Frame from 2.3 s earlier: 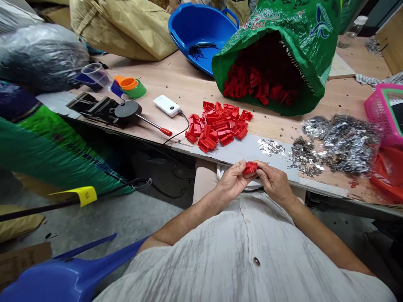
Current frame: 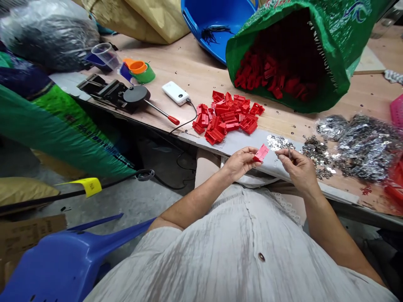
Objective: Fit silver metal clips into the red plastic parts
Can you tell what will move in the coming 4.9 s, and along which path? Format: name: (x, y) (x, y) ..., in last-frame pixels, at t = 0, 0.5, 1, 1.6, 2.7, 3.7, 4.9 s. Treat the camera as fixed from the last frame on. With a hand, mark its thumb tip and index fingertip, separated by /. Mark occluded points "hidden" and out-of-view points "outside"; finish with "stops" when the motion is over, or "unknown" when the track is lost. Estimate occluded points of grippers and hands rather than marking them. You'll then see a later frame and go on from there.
red plastic part: (261, 154) (266, 153) (267, 160) (271, 162) (267, 163) (266, 163) (257, 154)
small yellow-handled screwdriver: (289, 155) (282, 157) (289, 158) (292, 159) (304, 160) (281, 165) (271, 161)
left hand: (258, 157)/(257, 153) (273, 161)/(260, 160) (266, 166)/(275, 157) (275, 168)/(278, 158) (272, 171)/(267, 159) (272, 169)/(272, 158) (261, 161)/(265, 153)
right hand: (281, 157)/(276, 153) (273, 158)/(269, 157) (277, 158)/(278, 155) (284, 160)/(281, 161) (299, 160)/(299, 161) (278, 165)/(272, 165) (270, 163)/(265, 160)

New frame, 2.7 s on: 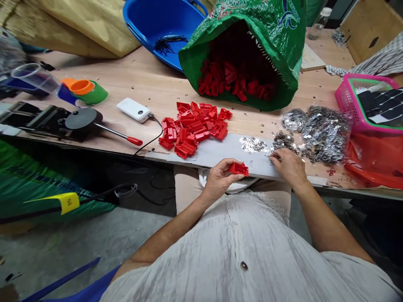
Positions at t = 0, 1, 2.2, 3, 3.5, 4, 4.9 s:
red plastic part: (239, 169) (236, 171) (230, 161) (231, 160) (227, 156) (236, 164) (228, 162)
small yellow-handled screwdriver: (276, 156) (252, 170) (246, 164) (240, 166) (254, 156) (253, 158) (251, 160)
left hand: (244, 177)/(239, 165) (244, 175)/(242, 164) (236, 167)/(239, 158) (235, 166)/(238, 158) (229, 155)/(227, 150) (234, 158)/(229, 164) (238, 170)/(232, 154)
right hand: (272, 158)/(272, 158) (248, 170)/(243, 171) (245, 167)/(240, 164) (240, 167)/(236, 167) (252, 162)/(249, 154) (240, 173)/(239, 159) (251, 165)/(246, 161)

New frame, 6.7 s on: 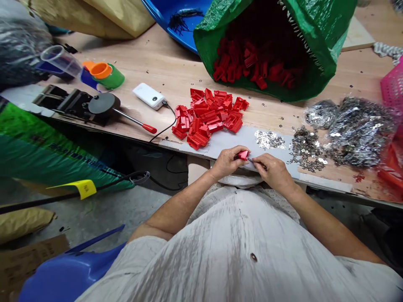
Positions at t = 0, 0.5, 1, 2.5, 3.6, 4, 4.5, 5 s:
red plastic part: (243, 155) (242, 156) (243, 155) (244, 156) (242, 160) (248, 167) (247, 175) hidden
small yellow-handled screwdriver: (257, 163) (257, 162) (258, 162) (259, 160) (269, 161) hidden hidden hidden
left hand: (249, 162)/(250, 154) (249, 163)/(250, 154) (248, 163)/(249, 154) (249, 163)/(250, 154) (248, 160)/(244, 157) (244, 158)/(246, 162) (243, 169)/(242, 173) (234, 172)/(233, 173)
right hand: (255, 164)/(250, 163) (256, 164)/(251, 163) (256, 163)/(251, 163) (257, 162)/(253, 163) (265, 166)/(259, 156) (256, 173)/(249, 161) (258, 175)/(249, 169) (301, 166)/(300, 162)

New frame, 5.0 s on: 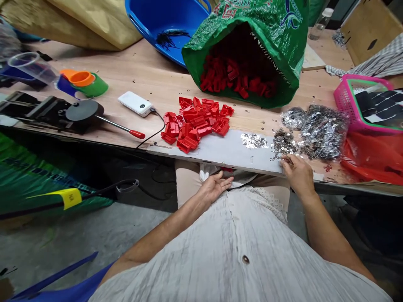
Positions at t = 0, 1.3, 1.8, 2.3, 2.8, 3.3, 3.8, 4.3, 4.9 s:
red plastic part: (186, 145) (200, 154) (238, 167) (239, 170) (241, 170) (242, 169) (244, 173) (236, 167) (235, 164)
small yellow-handled screwdriver: hidden hidden (254, 158) (254, 164) (259, 158) (257, 160) (260, 167) (269, 153) (270, 152)
left hand: (223, 173)/(223, 174) (208, 162)/(201, 143) (244, 181)/(239, 152) (240, 178)/(243, 165) (240, 177)/(245, 164) (241, 171)/(247, 163) (246, 176)/(250, 168) (235, 173)/(234, 163) (234, 167)/(234, 153)
right hand: (282, 161)/(281, 158) (276, 154)/(277, 151) (249, 159)/(245, 159) (247, 164)/(241, 166) (250, 163)/(249, 162) (245, 164)/(252, 164) (251, 172)/(253, 168) (263, 155)/(261, 153) (269, 146)/(268, 147)

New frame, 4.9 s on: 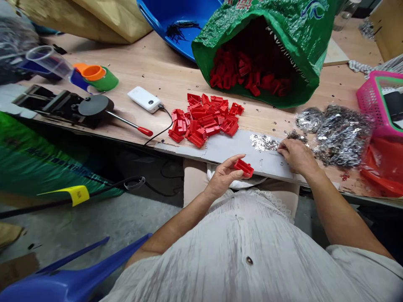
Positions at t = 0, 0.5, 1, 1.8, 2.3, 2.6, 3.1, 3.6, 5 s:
small yellow-handled screwdriver: (282, 157) (282, 156) (280, 159) (278, 158) (279, 158) (281, 158) (280, 155) (277, 158) (265, 162)
left hand: (244, 172)/(244, 156) (245, 172)/(246, 157) (247, 171)/(246, 156) (245, 169)/(245, 155) (245, 169)/(244, 155) (244, 168)/(243, 154) (245, 168)/(244, 154) (247, 168)/(244, 154) (253, 172)/(250, 158)
right hand: (280, 150)/(279, 150) (280, 158)/(274, 157) (273, 161)/(275, 161) (273, 160)/(276, 162) (275, 160)/(277, 162) (280, 159)/(277, 159) (276, 158)/(277, 159) (271, 160)/(269, 158) (263, 165)/(257, 159)

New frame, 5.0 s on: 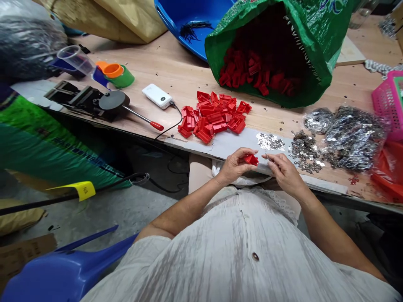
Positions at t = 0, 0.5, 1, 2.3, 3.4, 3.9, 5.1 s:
red plastic part: (251, 159) (249, 156) (250, 157) (245, 172) hidden hidden hidden
small yellow-handled screwdriver: (271, 160) (263, 163) (256, 164) hidden hidden hidden hidden
left hand: (258, 169)/(256, 155) (254, 165)/(258, 153) (253, 162)/(257, 154) (244, 165)/(243, 168) (240, 182)/(244, 184) (245, 193)/(245, 191) (240, 175)/(239, 171)
right hand: (268, 163)/(262, 157) (261, 164)/(256, 162) (258, 164)/(253, 164) (264, 166)/(257, 163) (290, 151)/(289, 148) (247, 181)/(242, 184) (251, 181)/(248, 178)

